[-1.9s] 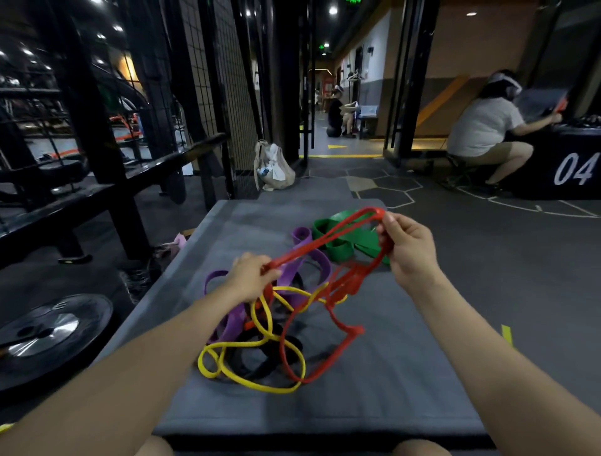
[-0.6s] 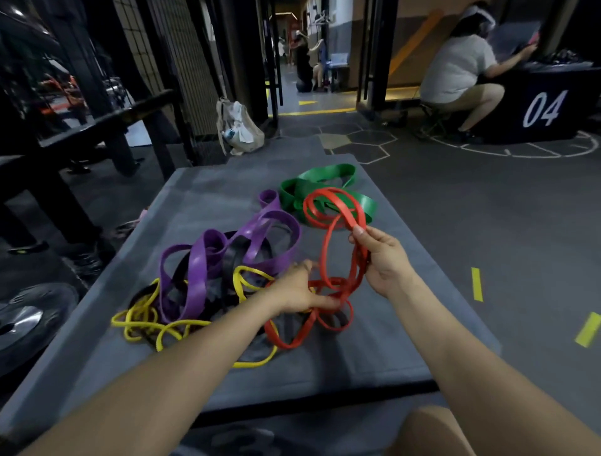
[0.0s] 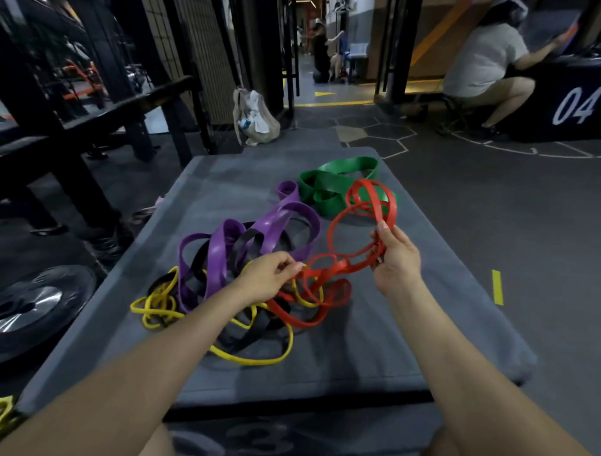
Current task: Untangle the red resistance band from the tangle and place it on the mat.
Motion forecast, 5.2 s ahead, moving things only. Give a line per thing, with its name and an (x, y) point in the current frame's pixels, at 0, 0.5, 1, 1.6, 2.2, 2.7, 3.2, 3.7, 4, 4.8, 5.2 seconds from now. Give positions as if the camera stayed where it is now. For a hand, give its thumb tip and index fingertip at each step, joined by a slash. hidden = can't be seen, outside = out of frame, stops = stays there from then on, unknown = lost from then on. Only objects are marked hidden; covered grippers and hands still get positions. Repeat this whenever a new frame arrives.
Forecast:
red resistance band: (338, 259) (366, 278) (381, 251) (361, 253) (325, 262) (308, 271) (300, 276) (305, 278) (312, 279) (292, 278) (311, 274)
thin yellow resistance band: (230, 322) (219, 311) (228, 331) stops
left hand: (301, 266)/(298, 271) (299, 284)/(304, 264) (376, 301)/(357, 266) (350, 272)/(338, 261) (291, 242)/(291, 239) (293, 233)/(293, 238) (294, 247)/(297, 240) (294, 253)/(293, 247) (286, 251)/(285, 262) (264, 226)/(262, 248) (275, 231)/(278, 244)
right hand: (377, 224)/(377, 222) (401, 240)/(397, 240) (406, 223)/(403, 223) (400, 217)/(399, 218) (371, 232)/(366, 236) (328, 244)/(333, 225) (306, 259)/(300, 234) (314, 243)/(305, 230) (341, 236)/(335, 229) (300, 295)/(300, 283) (325, 236)/(316, 239)

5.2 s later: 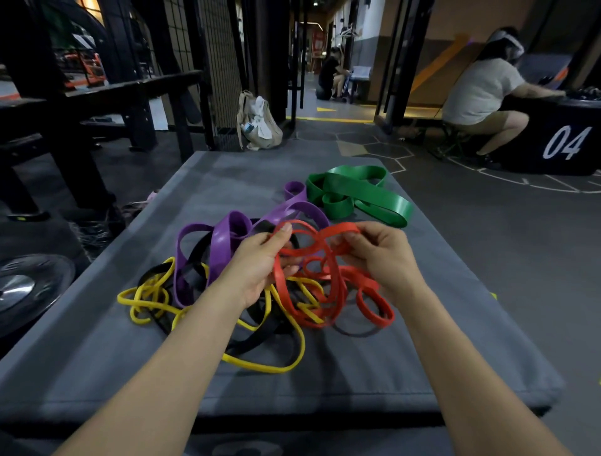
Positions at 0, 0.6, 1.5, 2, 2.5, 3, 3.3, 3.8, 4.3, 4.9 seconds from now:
red resistance band: (329, 273) (329, 271) (321, 263) (306, 271) (329, 274) (309, 263) (307, 258) (353, 247) (354, 197) (332, 121)
left hand: (292, 222)/(294, 237) (335, 247)/(330, 236) (321, 255)/(320, 229) (288, 220)/(292, 217) (335, 259)/(337, 241) (302, 211)/(302, 205) (292, 202)/(296, 195) (370, 162)/(369, 166) outside (281, 40)/(283, 38)
right hand: (346, 233)/(337, 234) (327, 216)/(328, 204) (337, 205)/(341, 213) (325, 295)/(324, 290) (341, 204)/(337, 215) (323, 261)/(319, 258) (333, 193)/(339, 196) (395, 82)/(397, 99) (334, 67)/(340, 55) (369, 98)/(380, 121)

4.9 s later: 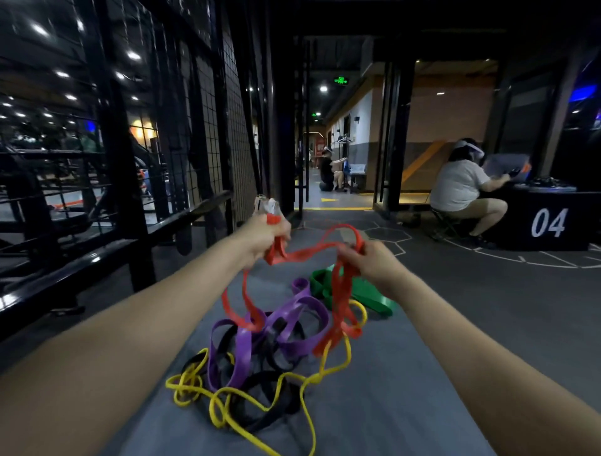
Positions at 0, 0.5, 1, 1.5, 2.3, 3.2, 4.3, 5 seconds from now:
red resistance band: (315, 263) (318, 277) (266, 255) (246, 255) (333, 279) (333, 305) (347, 317) (343, 321)
thin yellow resistance band: (277, 386) (277, 386) (260, 364) (271, 358) (331, 363) (318, 358) (329, 356) (326, 367)
left hand: (285, 223)/(286, 227) (334, 256)/(323, 251) (277, 214)/(273, 217) (242, 224)/(235, 236) (338, 256)/(322, 264) (312, 255)/(310, 249) (336, 302)/(334, 299) (337, 255)/(332, 260)
right hand: (335, 249)/(341, 263) (312, 211)/(314, 224) (279, 316)/(280, 310) (311, 268)/(314, 281) (358, 274)/(352, 292) (377, 247)/(379, 256) (381, 251)/(371, 264) (367, 291)/(366, 290)

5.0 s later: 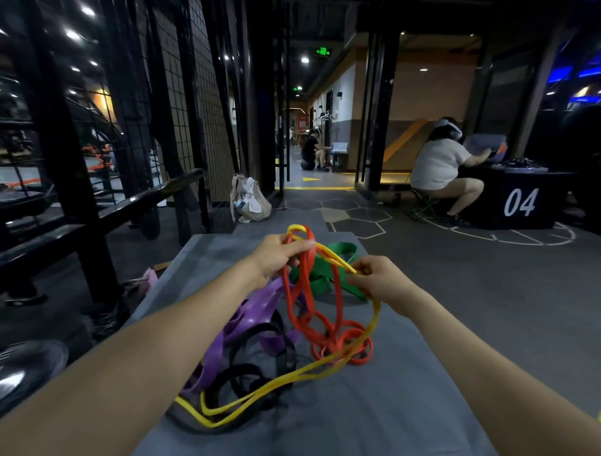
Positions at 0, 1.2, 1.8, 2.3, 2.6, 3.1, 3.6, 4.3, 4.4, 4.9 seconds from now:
red resistance band: (321, 315) (323, 300) (324, 307) (293, 297) (293, 296) (286, 283) (301, 309) (315, 300) (321, 305) (344, 302)
thin yellow resistance band: (300, 374) (290, 369) (294, 368) (291, 367) (291, 373) (286, 376) (290, 390) (296, 395) (306, 400) (306, 400)
left hand: (315, 243)/(309, 248) (306, 248)/(309, 233) (316, 237)/(327, 254) (269, 264)/(269, 259) (243, 254)/(245, 259) (241, 234)/(237, 237) (270, 241)/(274, 266) (306, 237)/(307, 258) (318, 240)/(313, 255) (336, 309)/(340, 302)
right hand: (347, 280)/(347, 280) (314, 272)/(326, 278) (326, 277)/(321, 280) (360, 257)/(369, 271) (372, 264)/(374, 277) (376, 272)/(380, 287) (350, 322)/(362, 334) (303, 302)/(315, 299) (309, 294)/(317, 295) (340, 238)/(339, 242)

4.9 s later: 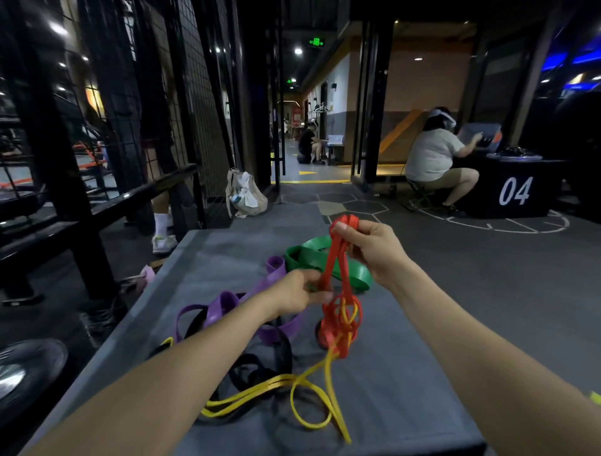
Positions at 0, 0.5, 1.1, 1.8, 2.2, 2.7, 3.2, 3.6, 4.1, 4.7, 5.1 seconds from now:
red resistance band: (339, 291) (340, 299) (326, 301) (347, 332) (347, 337) (350, 335) (356, 345) (357, 340) (320, 330) (331, 336) (305, 334)
thin yellow resistance band: (299, 384) (299, 384) (299, 384) (299, 384) (299, 384) (299, 384) (299, 384) (317, 393) (280, 372) (291, 377) (228, 365)
left hand: (331, 299)/(335, 292) (341, 292)/(351, 279) (324, 235)/(327, 224) (346, 325)/(346, 322) (311, 223)/(319, 236) (337, 269)/(339, 270) (373, 393)/(353, 361) (331, 359)/(330, 365) (295, 306)/(283, 299) (318, 319)/(324, 311) (264, 274)/(278, 281)
right hand: (334, 228)/(333, 232) (348, 228)/(349, 233) (314, 316)/(327, 306) (349, 209)/(347, 216) (324, 276)/(323, 282) (391, 263)/(388, 271) (352, 344)/(373, 344) (368, 349)/(365, 348) (332, 326)/(313, 312) (325, 291)/(315, 265) (278, 324)/(290, 293)

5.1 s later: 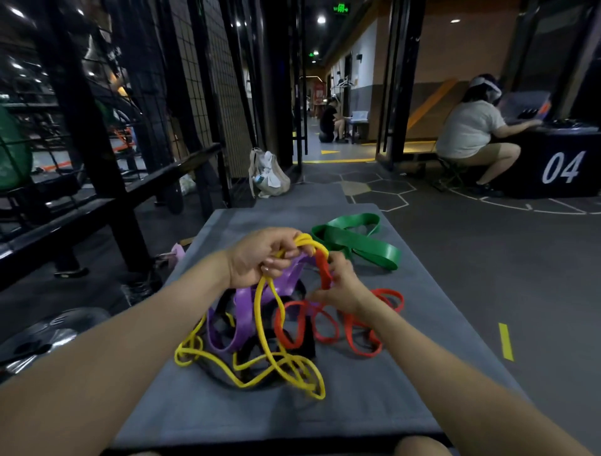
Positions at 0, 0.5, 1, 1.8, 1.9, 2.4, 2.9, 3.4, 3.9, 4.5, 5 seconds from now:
red resistance band: (333, 310) (348, 290) (339, 298) (344, 307) (345, 308) (345, 313) (338, 325) (331, 315) (362, 306) (329, 278) (330, 300)
thin yellow resistance band: (263, 334) (244, 321) (233, 319) (238, 323) (238, 322) (248, 316) (241, 322) (253, 326) (263, 322) (264, 316) (263, 316)
left hand: (294, 249)/(309, 256) (265, 228)/(261, 235) (240, 222)/(243, 231) (219, 246)/(222, 247) (220, 242)/(221, 244) (220, 237)/(216, 242) (218, 242)/(222, 244) (249, 252)/(241, 258) (251, 242)/(253, 247) (262, 238)/(268, 241) (252, 243)/(259, 245)
right hand: (307, 300)/(318, 270) (355, 279)/(367, 272) (357, 305)/(364, 297) (381, 308)/(387, 312) (387, 294)/(392, 302) (418, 276)/(421, 281) (395, 292)/(406, 302) (348, 360)/(361, 315) (384, 310)/(395, 311) (350, 235)/(354, 246) (362, 299)/(367, 302)

